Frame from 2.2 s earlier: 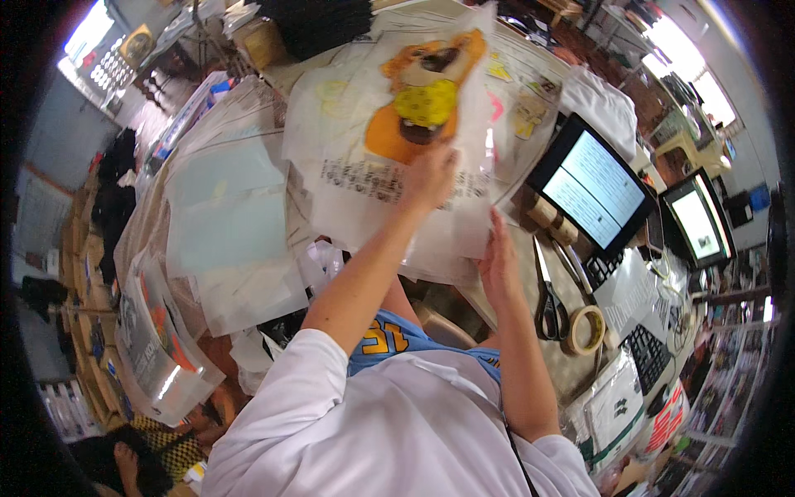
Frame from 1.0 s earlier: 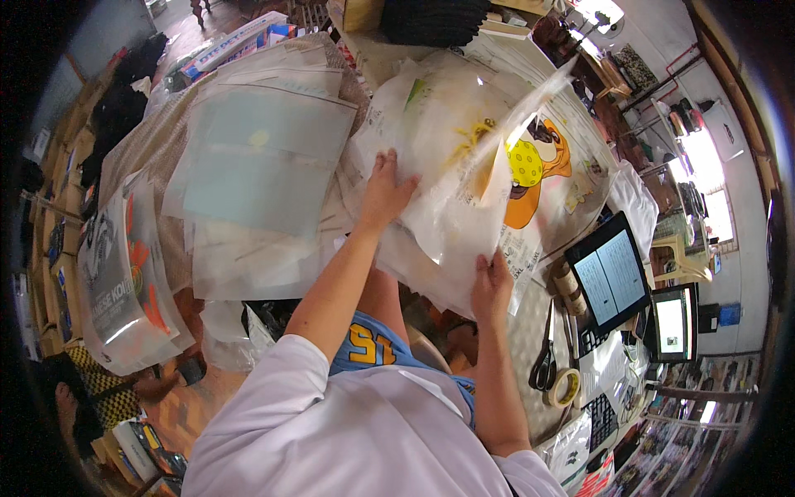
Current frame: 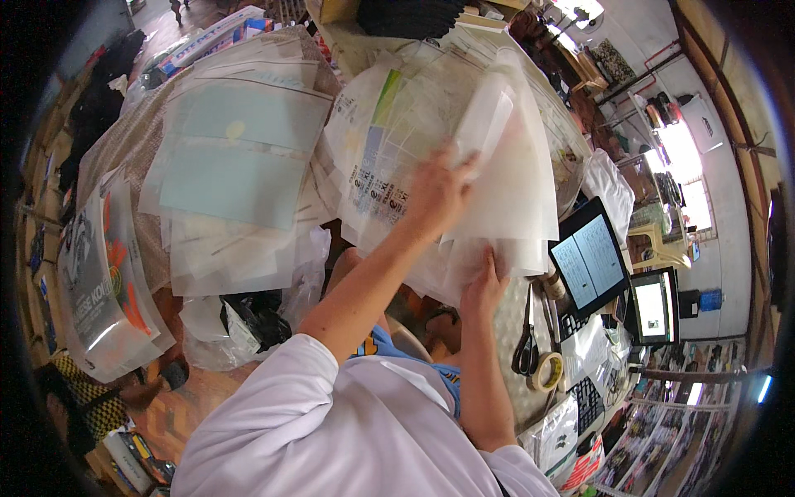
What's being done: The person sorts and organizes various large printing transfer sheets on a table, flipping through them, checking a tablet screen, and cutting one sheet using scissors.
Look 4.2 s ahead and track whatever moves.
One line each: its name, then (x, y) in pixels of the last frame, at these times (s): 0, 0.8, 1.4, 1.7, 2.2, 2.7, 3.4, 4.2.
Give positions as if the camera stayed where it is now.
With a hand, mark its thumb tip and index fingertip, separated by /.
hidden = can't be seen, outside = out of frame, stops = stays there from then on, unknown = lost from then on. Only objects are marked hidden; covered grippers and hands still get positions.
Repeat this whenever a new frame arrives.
stack of translucent transfer sheets: (491, 168) (517, 157) (448, 161) (416, 158) (456, 142) (528, 173) (482, 177) (500, 170)
left hand: (468, 186)/(470, 155) (513, 199)/(525, 182) (482, 193)/(493, 171) (422, 175)/(419, 136) (434, 185)/(422, 155) (511, 260)/(521, 231) (450, 186)/(454, 151) (424, 171)/(424, 145)
right hand: (487, 249)/(501, 243) (479, 261)/(490, 246) (475, 249)/(478, 232) (436, 255)/(471, 224) (423, 266)/(458, 231) (541, 242)/(520, 223) (520, 236)/(513, 229) (529, 230)/(528, 220)

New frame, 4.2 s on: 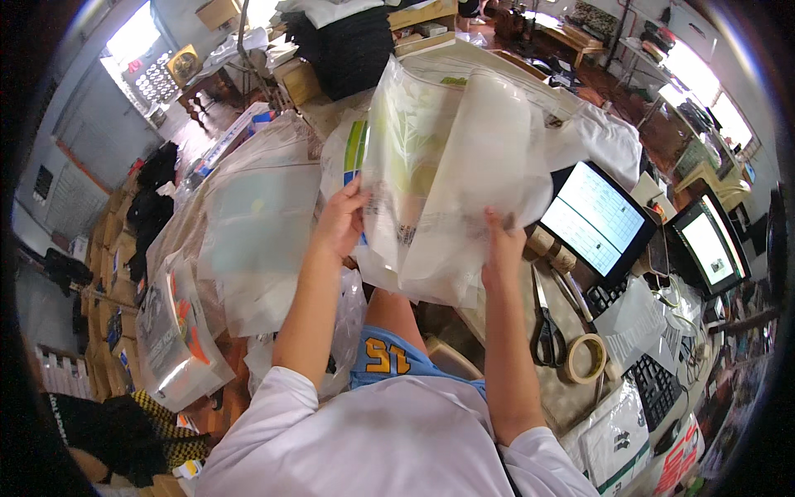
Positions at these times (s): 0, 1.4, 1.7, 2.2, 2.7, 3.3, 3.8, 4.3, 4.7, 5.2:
stack of translucent transfer sheets: (478, 168) (520, 153) (501, 152) (480, 154) (484, 158) (485, 158) (483, 158) (477, 172) (447, 177) (453, 176)
tennis ball transfer sheet: (404, 168) (311, 151) (179, 149) (253, 246) (248, 233) (222, 165) (245, 198) (249, 213) (261, 233) (261, 233)
left hand: (369, 193)/(372, 173) (224, 152)/(225, 143) (134, 123)/(136, 105) (294, 218)/(294, 214) (288, 213)/(285, 209) (201, 196)/(202, 189) (224, 225)/(230, 210) (283, 231)/(285, 226) (350, 256)/(330, 216) (425, 277)/(419, 220)
right hand: (488, 207)/(496, 200) (580, 161)/(580, 145) (552, 163)/(554, 147) (528, 163)/(531, 148) (527, 164)/(529, 150) (529, 166)/(536, 149) (528, 165)/(531, 148) (500, 168)/(504, 151) (448, 198)/(452, 178) (446, 198)/(456, 181)

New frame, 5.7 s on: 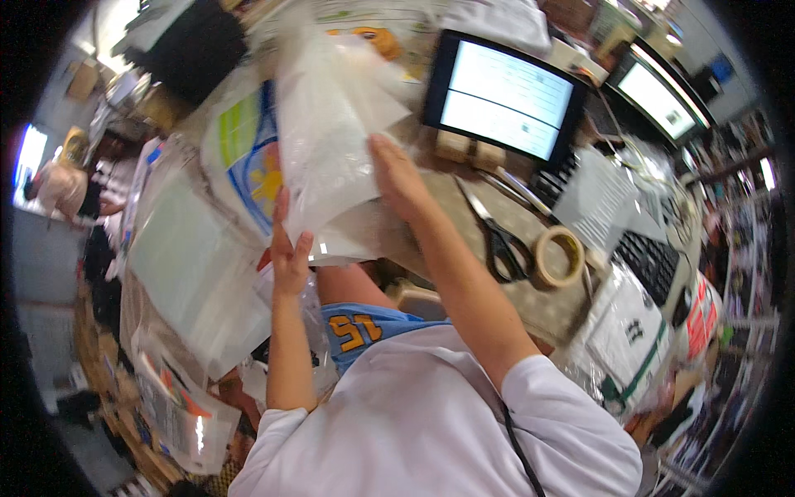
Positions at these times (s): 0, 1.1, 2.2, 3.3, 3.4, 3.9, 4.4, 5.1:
stack of translucent transfer sheets: (333, 143) (322, 85) (376, 96) (386, 78) (369, 74) (355, 105) (327, 128) (310, 127)
white leaf transfer sheet: hidden hidden (282, 155) (177, 215) (131, 194) (192, 259) (197, 262) (196, 276)
left hand: (309, 232)/(284, 197) (374, 180)/(369, 143) (208, 222)/(226, 202) (90, 248)/(92, 232) (62, 242)/(60, 218) (187, 248)/(184, 242) (213, 240)/(203, 217) (480, 155)/(471, 147)
right hand: (370, 140)/(360, 142) (381, 139)/(372, 127) (443, 120)/(447, 109) (453, 38)/(461, 35) (440, 47)/(447, 43) (390, 99)/(408, 99) (346, 131)/(337, 136) (340, 140)/(337, 129)

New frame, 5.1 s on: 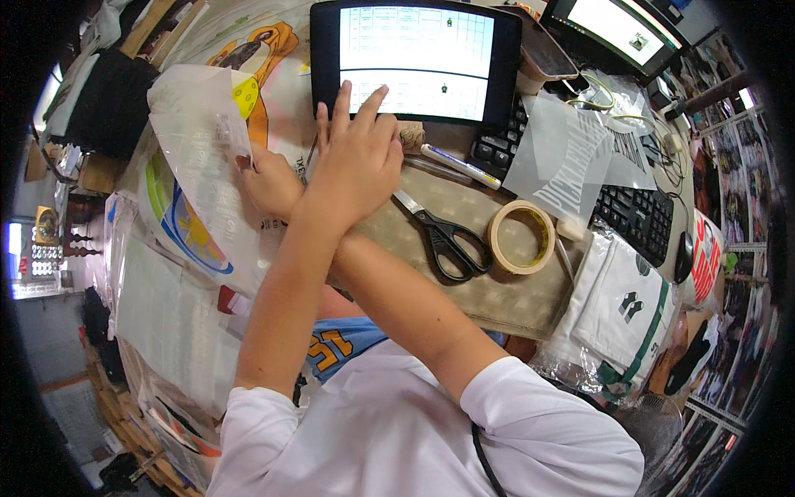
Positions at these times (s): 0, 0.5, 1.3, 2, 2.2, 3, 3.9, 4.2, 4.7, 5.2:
stack of translucent transfer sheets: (211, 162) (235, 135) (235, 137) (271, 113) (284, 107) (271, 117) (274, 151) (240, 154) (227, 174) (238, 151)
white leaf transfer sheet: hidden hidden hidden (191, 191) (153, 194) (56, 351) (178, 311) (174, 316) (170, 331) (170, 331)
left hand: (393, 139)/(384, 130) (251, 198)/(230, 168) (254, 211)/(237, 177) (170, 255)/(164, 240) (109, 265)/(103, 249) unknown
right hand: (244, 165)/(241, 153) (258, 137)/(241, 143) (282, 119)/(275, 129) (333, 84)/(328, 81) (359, 82)/(353, 76) (360, 69)/(370, 66) (349, 108)/(345, 114) (310, 117)/(298, 116) (274, 133)/(268, 138) (314, 108)/(318, 96)

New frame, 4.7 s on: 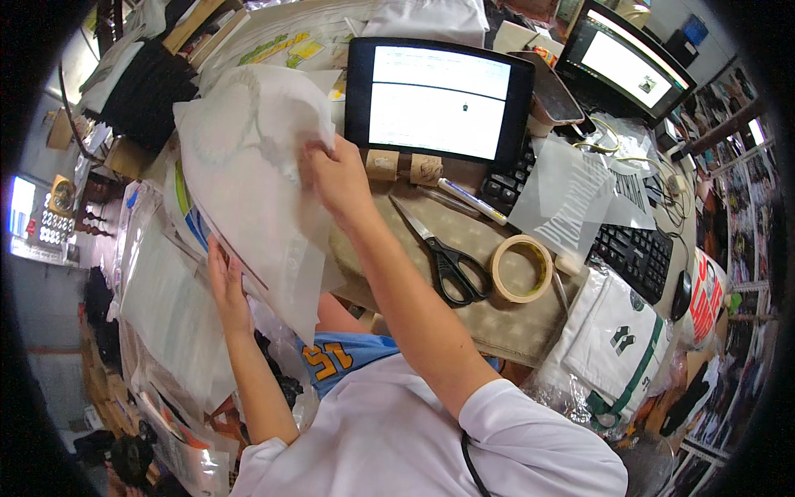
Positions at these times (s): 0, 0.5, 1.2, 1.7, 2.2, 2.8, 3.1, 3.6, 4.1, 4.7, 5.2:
cartoon dog transfer sheet: hidden hidden (243, 170) (241, 183) (280, 140) (296, 120) (288, 148) (256, 186) (278, 90) hidden hidden
stack of translucent transfer sheets: (261, 180) (274, 161) (164, 215) (170, 257) (216, 259) (208, 246) (205, 244) (171, 259) (235, 149) (223, 216) (217, 232)
left hand: (233, 256)/(216, 235) (262, 225)/(227, 205) (204, 238)/(213, 211) (168, 283)/(180, 246) (195, 303)/(202, 273) (208, 302)/(215, 281) (205, 305)/(217, 286) (206, 296)/(208, 281) (273, 223)/(264, 186) (210, 300)/(202, 282) (221, 320)/(208, 287)
right hand: (309, 150)/(303, 153) (348, 132)/(352, 122) (196, 277)/(183, 263) (265, 305)/(262, 292) (320, 115)/(321, 127) (416, 97)/(409, 109) (410, 129)/(397, 138) (252, 317)/(243, 292) (299, 242)/(311, 198) (357, 173)/(368, 153) (360, 103)/(371, 79)

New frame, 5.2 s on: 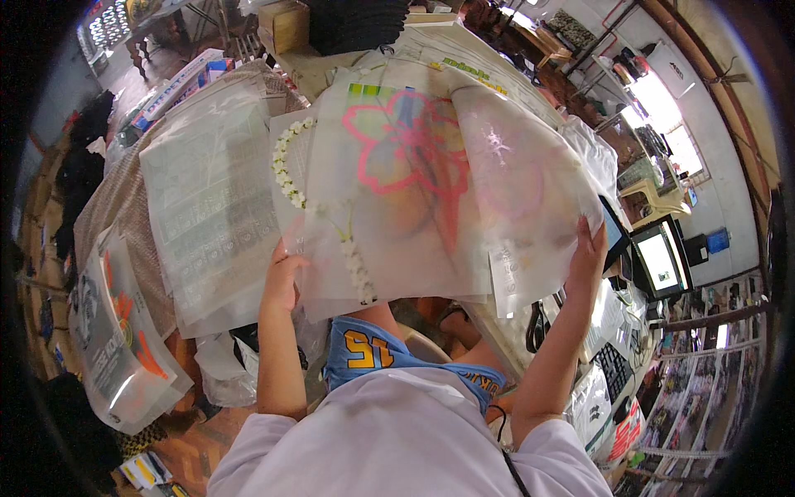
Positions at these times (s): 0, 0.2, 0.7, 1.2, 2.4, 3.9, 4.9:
stack of translucent transfer sheets: (404, 193) (384, 192) (345, 213) (340, 212) (551, 186) (520, 199) (530, 191)
colored court grid transfer sheet: (368, 122) (368, 122) (368, 122) (368, 122) (368, 122) (479, 170) (490, 171)
pickle and yellow ball transfer sheet: hidden hidden hidden hidden hidden (436, 115) (429, 81)
left hand: (306, 263)/(304, 221) (297, 261)/(308, 224) (304, 244)/(329, 236) (290, 236)/(321, 211) (394, 200)/(369, 172) (511, 261)/(519, 236) (370, 70)/(354, 69)
right hand: (583, 215)/(585, 201) (559, 179)/(561, 153) (431, 230)/(430, 229) (418, 238)/(417, 225) (600, 184)/(598, 176) (535, 214)/(524, 208) (578, 201)/(571, 195)

